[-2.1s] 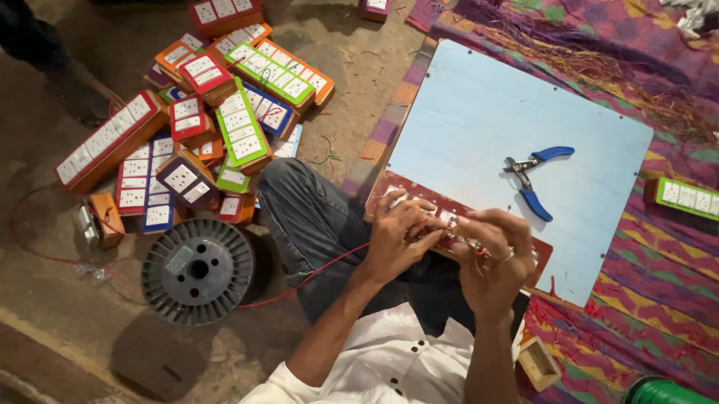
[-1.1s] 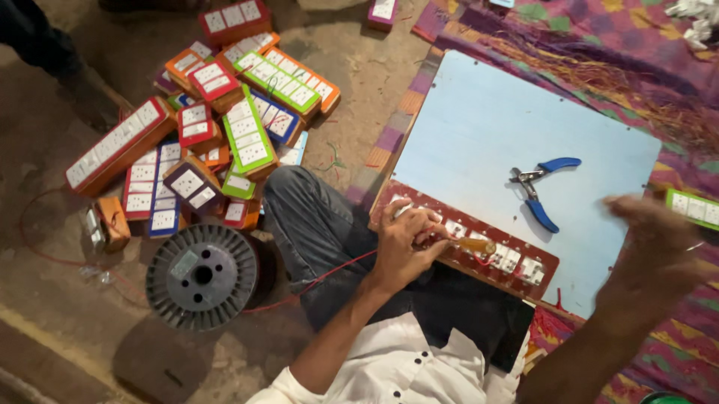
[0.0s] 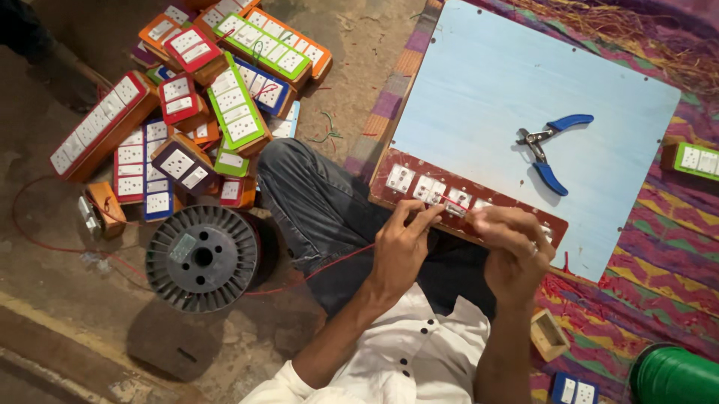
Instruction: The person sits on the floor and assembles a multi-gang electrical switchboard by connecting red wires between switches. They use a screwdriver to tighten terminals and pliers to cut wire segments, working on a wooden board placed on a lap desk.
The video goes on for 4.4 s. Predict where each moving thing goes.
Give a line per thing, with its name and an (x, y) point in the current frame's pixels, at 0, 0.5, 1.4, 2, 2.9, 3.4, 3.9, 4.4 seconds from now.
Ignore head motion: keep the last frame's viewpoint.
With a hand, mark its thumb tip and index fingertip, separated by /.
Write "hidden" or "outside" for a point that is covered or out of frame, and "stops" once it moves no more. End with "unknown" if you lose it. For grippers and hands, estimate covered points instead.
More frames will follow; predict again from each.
blue-handled wire cutter pliers: (541, 145) (541, 145) (541, 145) (541, 145) (593, 184) (431, 250) (443, 268) (471, 258)
yellow-handled screwdriver: (469, 215) (467, 213) (466, 230) (481, 232) (497, 196) stops
red-brown switchboard panel: (470, 206) (469, 207) (463, 211) (468, 210) (459, 227) (475, 223) stops
long red wire: (326, 267) (324, 260) (321, 251) (318, 254) (320, 269) (309, 257) (306, 280) (316, 275)
left hand: (433, 222)/(441, 204) (432, 223)/(444, 205) (432, 221)/(453, 199) (449, 218)/(450, 201) (447, 215)/(448, 210) (427, 227)/(425, 216) (434, 243)/(433, 229) (437, 236)/(409, 248)
right hand: (493, 223)/(482, 222) (492, 217)/(478, 221) (480, 228)/(472, 208) (480, 225)/(504, 214) (581, 188)/(594, 175) (428, 260)/(409, 251) (425, 273)/(435, 246) (449, 272)/(450, 261)

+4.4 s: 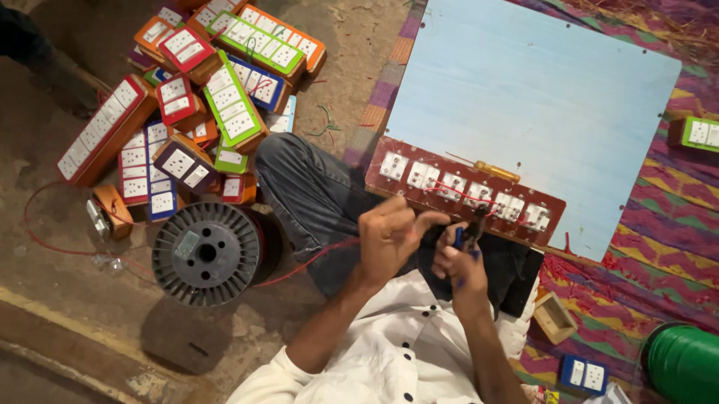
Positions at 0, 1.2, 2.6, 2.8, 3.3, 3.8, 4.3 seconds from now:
blue-handled wire cutter pliers: (470, 233) (518, 211) (531, 116) stops
yellow-handled screwdriver: (486, 168) (486, 168) (450, 210) (449, 210) (452, 205) (452, 179) (433, 175)
long red wire: (316, 257) (327, 230) stops
left hand: (435, 212)/(408, 227) (475, 192)/(439, 186) (420, 184)/(420, 172) (419, 186)/(427, 172) (419, 186)/(427, 171) (435, 199)/(418, 181) (431, 194)/(422, 180)
right hand: (450, 249)/(451, 238) (487, 210)/(511, 181) (431, 197)/(439, 198) (431, 196)/(443, 207) (437, 194)/(439, 191) (486, 198)/(502, 191) (466, 195)/(456, 198)

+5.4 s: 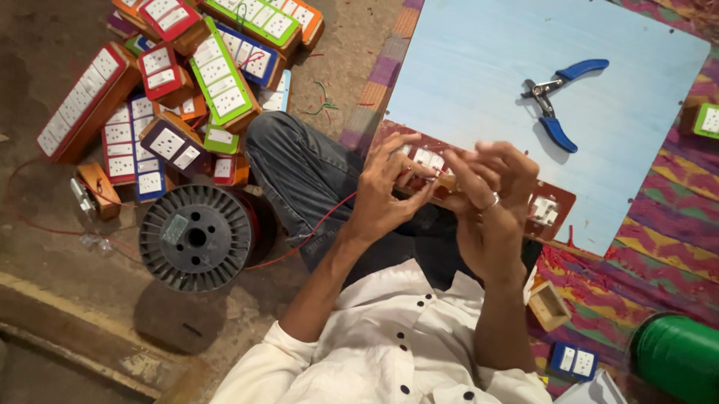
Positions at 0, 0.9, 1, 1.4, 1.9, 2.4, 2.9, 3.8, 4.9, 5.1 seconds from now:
yellow-handled screwdriver: (444, 181) (454, 194) (456, 197) (448, 185) (452, 173) (529, 217) (542, 241) outside hidden hidden
red-brown switchboard panel: (472, 182) (474, 181) (474, 180) (469, 184) (474, 184) (502, 188) stops
long red wire: (319, 223) (318, 224) (320, 223) (317, 225) (319, 228) (336, 226) (356, 233) (621, 381) (410, 287) (427, 268)
left hand: (431, 184)/(426, 168) (429, 183)/(426, 166) (428, 183)/(426, 166) (427, 182)/(422, 168) (437, 180)/(407, 172) (457, 187)/(439, 188) (427, 209)/(427, 215) (637, 271)/outside (482, 267)/(486, 266) (485, 268)/(500, 262)
right hand: (453, 188)/(454, 164) (461, 190)/(460, 174) (444, 195)/(464, 177) (458, 183)/(450, 164) (472, 171)/(474, 152) (559, 228)/(536, 205) (539, 231)/(533, 219) outside (518, 270)/(526, 250) (513, 270)/(519, 259)

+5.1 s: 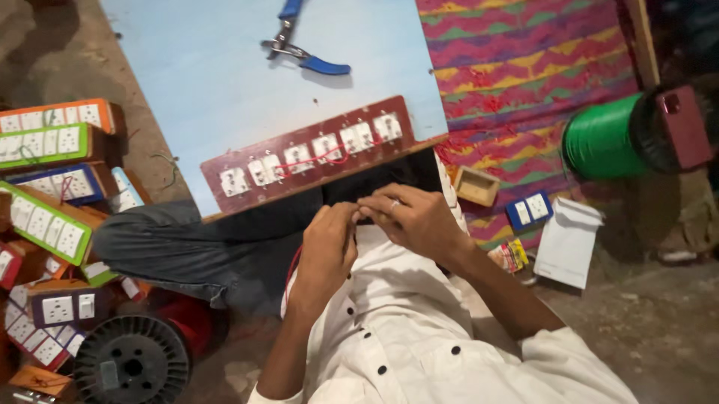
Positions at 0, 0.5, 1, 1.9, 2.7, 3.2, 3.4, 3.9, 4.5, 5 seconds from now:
blue-handled wire cutter pliers: (292, 45) (292, 45) outside (344, 206) (274, 54) (242, 44) stops
long red wire: (293, 264) (263, 295) (233, 299) (188, 293) (214, 319) (194, 299) (188, 312) (161, 315) (185, 324) (210, 307)
left hand: (352, 221)/(357, 209) (300, 207)/(306, 198) (291, 204)/(289, 194) (293, 203)/(283, 199) (252, 196)/(273, 211) (272, 209)/(265, 198) (262, 214)/(251, 199) (256, 226)/(240, 209) (254, 224)/(245, 206) (257, 223)/(253, 196)
right hand: (366, 210)/(363, 198) (320, 101)/(315, 79) (345, 36)/outside (331, 213)/(342, 195) (270, 126)/(279, 53) (282, 181)/(293, 180) (281, 173)/(295, 178) (270, 187)/(289, 198) (255, 199)/(257, 195) (265, 187)/(279, 190)

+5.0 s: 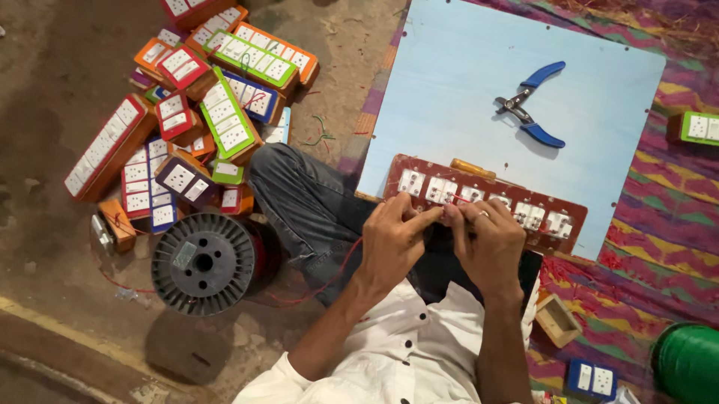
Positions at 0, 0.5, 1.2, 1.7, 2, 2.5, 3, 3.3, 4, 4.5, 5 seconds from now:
yellow-handled screwdriver: (481, 173) (481, 173) (481, 173) (481, 173) (481, 173) (481, 173) (481, 173) (481, 173) (508, 191) (463, 203) (452, 211)
left hand: (419, 229)/(441, 209) (411, 223)/(430, 198) (417, 219)/(433, 198) (425, 212)/(433, 198) (424, 214)/(433, 198) (422, 216)/(430, 199) (427, 211)/(430, 193) (428, 211)/(431, 194) (431, 210)/(434, 196) (421, 215)/(434, 195) (424, 211)/(431, 193)
right hand: (451, 208)/(458, 217) (482, 189)/(487, 213) (480, 189)/(486, 212) (449, 211)/(451, 199) (445, 209)/(462, 198) (451, 207)/(453, 201) (434, 228)/(433, 205) (459, 211)/(457, 207) (515, 177)/(526, 165) (481, 207)/(490, 193) (452, 205)/(452, 210)

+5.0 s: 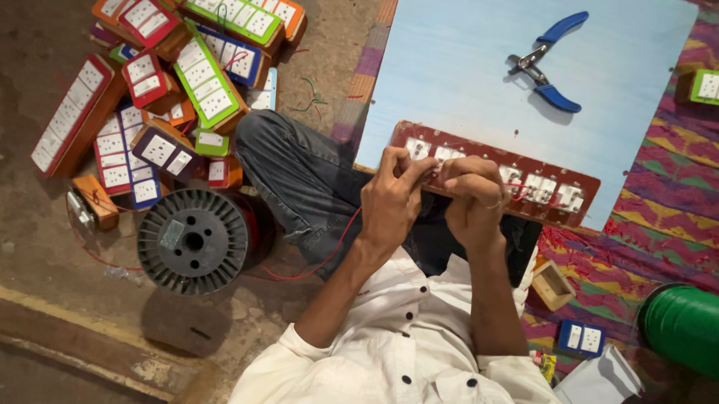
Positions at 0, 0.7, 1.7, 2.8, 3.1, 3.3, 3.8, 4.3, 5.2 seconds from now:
blue-handled wire cutter pliers: (537, 63) (537, 63) (537, 63) (537, 63) (537, 63) (537, 63) (556, 60) (524, 193) (431, 224)
yellow-handled screwdriver: (456, 180) (475, 179) (470, 176) (465, 167) (464, 164) (539, 126) (487, 140) stops
long red wire: (340, 240) (345, 245) (347, 243) (343, 245) (334, 244) (329, 241) (325, 240) (322, 243) (306, 268)
left hand: (423, 179)/(432, 159) (429, 177)/(439, 160) (429, 177)/(435, 164) (431, 187)/(421, 150) (420, 175)/(404, 151) (419, 175)/(408, 159) (412, 166)/(408, 156) (396, 169)/(407, 151) (411, 198)/(401, 182)
right hand: (457, 173)/(457, 179) (511, 184)/(523, 179) (501, 182)/(509, 173) (405, 197)/(412, 197) (488, 168)/(503, 164) (548, 101)/(554, 92) (535, 104)/(571, 24) (520, 202)/(487, 195) (419, 221)/(432, 206)

